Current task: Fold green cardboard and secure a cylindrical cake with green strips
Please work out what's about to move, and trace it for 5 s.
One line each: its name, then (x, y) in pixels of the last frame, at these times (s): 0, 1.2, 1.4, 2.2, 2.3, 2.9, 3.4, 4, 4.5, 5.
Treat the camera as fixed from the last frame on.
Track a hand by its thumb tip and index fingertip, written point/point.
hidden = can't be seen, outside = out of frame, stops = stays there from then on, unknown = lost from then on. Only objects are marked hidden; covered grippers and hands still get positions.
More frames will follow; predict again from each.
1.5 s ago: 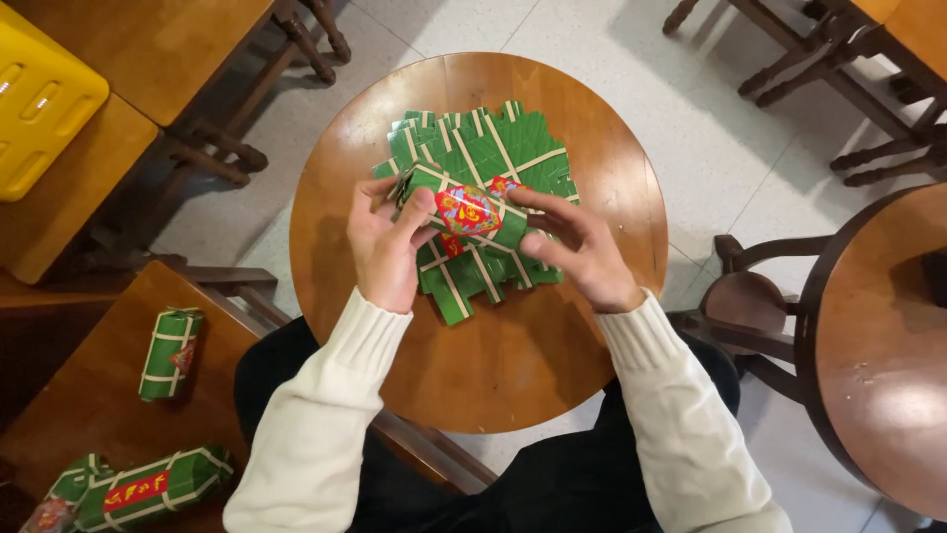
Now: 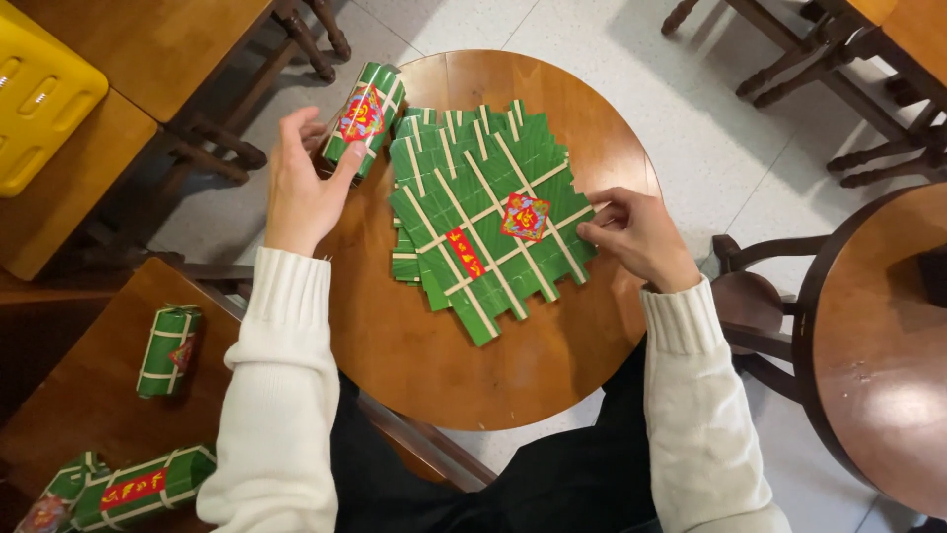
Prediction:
green cylindrical cardboard cake: (363, 118) (375, 101) stops
green tabbed cardboard sheet with white back: (493, 231) (497, 210) (516, 216) (526, 262) (522, 226) (524, 138) (482, 178) (485, 185) (485, 183) (502, 180)
left hand: (361, 145)/(313, 115) (366, 142)/(336, 96) (390, 157)/(382, 163) (421, 196)/(412, 200) (422, 176)/(408, 167) (448, 186)/(429, 169) (504, 254)/(495, 252) (496, 265)/(480, 252) (482, 269)/(476, 250) (483, 262)/(472, 256)
right hand: (577, 233)/(587, 208) (597, 204)/(600, 186) (612, 196)/(620, 174) (605, 237)/(607, 229) (611, 215)/(611, 206) (649, 147)/(647, 144) (533, 246)/(532, 248) (507, 262)/(526, 252) (520, 266)/(527, 245) (512, 269)/(517, 256)

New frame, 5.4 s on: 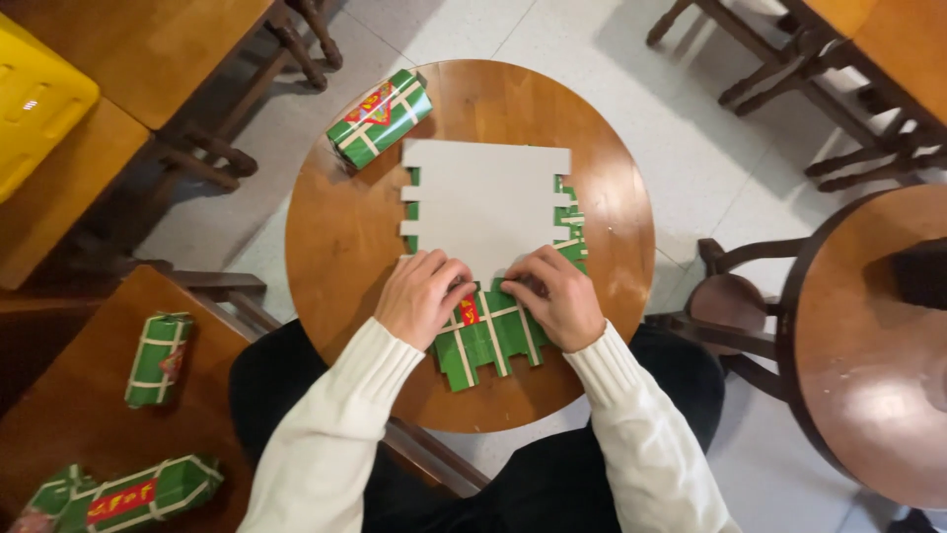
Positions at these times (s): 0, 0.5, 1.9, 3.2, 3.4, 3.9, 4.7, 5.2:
green tabbed cardboard sheet with white back: (485, 209) (479, 214) (522, 167) (472, 211) (481, 216) stops
left hand: (473, 287)/(465, 281) (482, 291)/(469, 284) (453, 245)/(364, 222) (453, 283)/(454, 269) (467, 298)/(468, 273) (413, 294)/(414, 282) (412, 281)/(432, 285) (409, 283)/(435, 282)
right hand: (504, 284)/(506, 275) (489, 288)/(501, 277) (615, 231)/(607, 235) (516, 278)/(509, 271) (497, 299)/(487, 280) (557, 289)/(554, 277) (551, 265)/(538, 272) (539, 276)/(525, 261)

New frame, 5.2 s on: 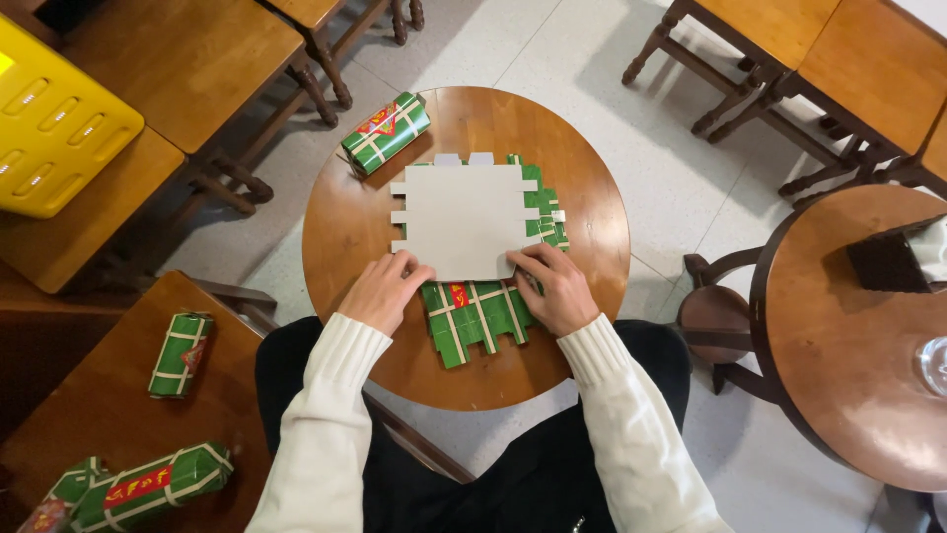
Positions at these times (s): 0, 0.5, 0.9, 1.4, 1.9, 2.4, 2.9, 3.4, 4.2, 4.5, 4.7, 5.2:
green tabbed cardboard sheet with white back: (465, 221) (478, 197) (479, 189) (475, 187) (473, 188) (468, 190) (472, 183) (496, 151) (476, 160) (484, 175) (486, 178) (479, 203)
left hand: (403, 283)/(426, 281) (431, 240)/(433, 252) (444, 259)/(453, 224) (454, 249)/(463, 243) (469, 250)/(466, 248) (462, 251)/(463, 246) (464, 242)/(471, 241) (419, 208)/(392, 188) (417, 217)/(410, 203) (420, 222)/(393, 182) (415, 209)/(390, 169) (412, 209)/(378, 177)
right hand: (519, 272)/(506, 258) (516, 264)/(514, 252) (519, 252)/(506, 227) (505, 248)/(500, 243) (501, 250)/(495, 244) (530, 253)/(523, 224) (540, 237)/(537, 212) (556, 207)/(567, 198) (541, 220)/(553, 198) (549, 215)/(547, 218) (545, 217)/(546, 220) (538, 272)/(549, 284)

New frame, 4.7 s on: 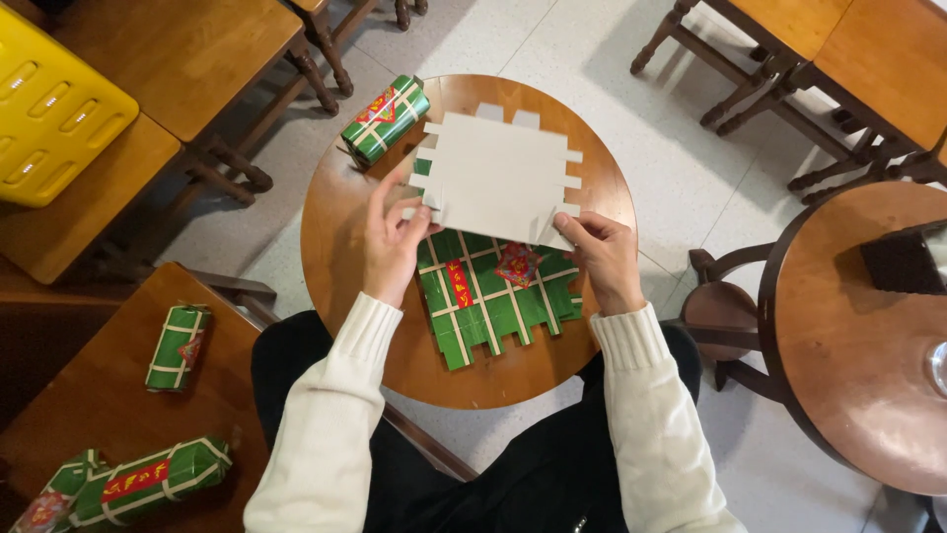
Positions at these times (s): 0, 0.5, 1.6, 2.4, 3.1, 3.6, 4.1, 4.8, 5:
green tabbed cardboard sheet with white back: (499, 178) (491, 203) (520, 216) (488, 176) (497, 184) (499, 187) (499, 186) (496, 191) (494, 192)
left hand: (424, 209)/(399, 167) (421, 208)/(387, 174) (473, 256)/(471, 239) (467, 224)/(467, 214) (471, 236)/(471, 228) (480, 235)/(458, 225) (470, 233)/(460, 232) (473, 239)/(486, 209) (494, 241)/(495, 232)
right hand: (558, 219)/(559, 222) (552, 277)/(561, 288) (479, 239)/(487, 233) (498, 251)/(499, 229) (496, 222)/(498, 218) (494, 236)/(500, 231) (489, 231)/(501, 227) (512, 244)/(513, 236) (519, 267)/(522, 240)

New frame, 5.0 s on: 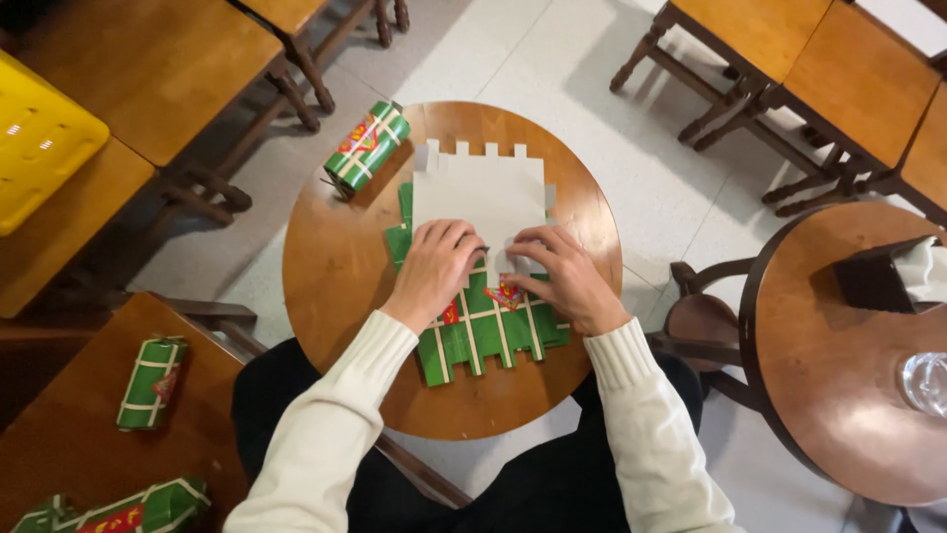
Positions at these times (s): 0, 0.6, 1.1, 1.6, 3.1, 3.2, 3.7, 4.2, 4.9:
left hand: (480, 253)/(480, 244) (477, 257)/(479, 247) (482, 257)/(477, 259) (478, 255)/(483, 234) (474, 261)/(456, 247) (473, 261)/(456, 247) (474, 259)/(459, 249) (474, 259)/(467, 257) (437, 246)/(433, 237)
right hand: (506, 279)/(508, 253) (498, 247)/(509, 241) (498, 258)/(510, 248) (529, 285)/(529, 254) (526, 266)/(540, 242) (526, 263)/(547, 237) (521, 262)/(560, 214) (528, 256)/(565, 199) (544, 236)/(555, 204)

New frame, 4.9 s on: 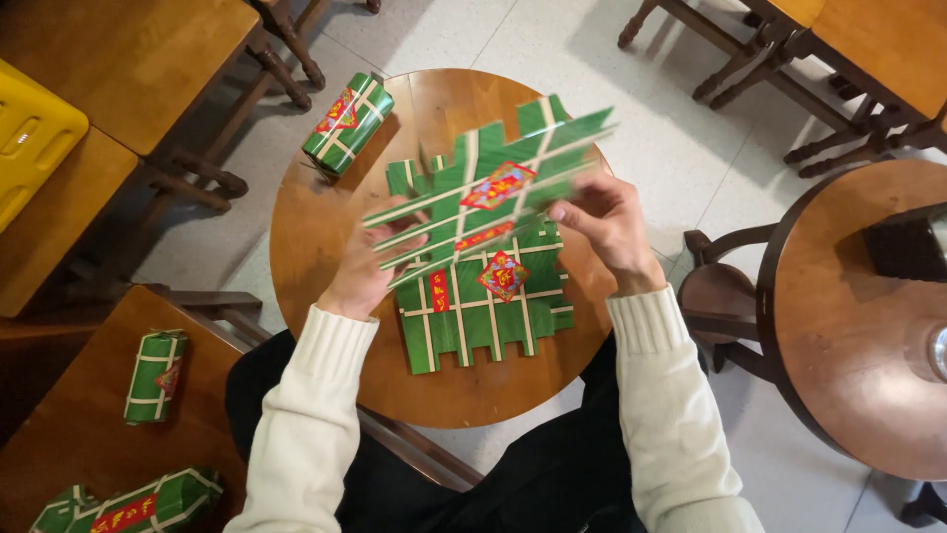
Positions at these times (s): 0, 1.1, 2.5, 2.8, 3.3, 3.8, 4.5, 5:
green tabbed cardboard sheet with white back: (488, 192) (480, 210) (508, 199) (501, 193) (497, 198) (499, 198) (492, 190) (470, 201)
left hand: (429, 234)/(424, 224) (443, 254)/(442, 252) (451, 241)/(455, 227) (451, 231)/(449, 228) (455, 249)/(459, 236) (467, 240)/(461, 240) (461, 229)/(463, 228) (447, 253)/(447, 245)
right hand: (545, 216)/(556, 181) (500, 268)/(511, 257) (464, 241)/(469, 237) (487, 260)/(486, 237) (474, 237)/(477, 237) (478, 236)/(484, 231) (501, 230)/(507, 220) (481, 244)/(489, 246)

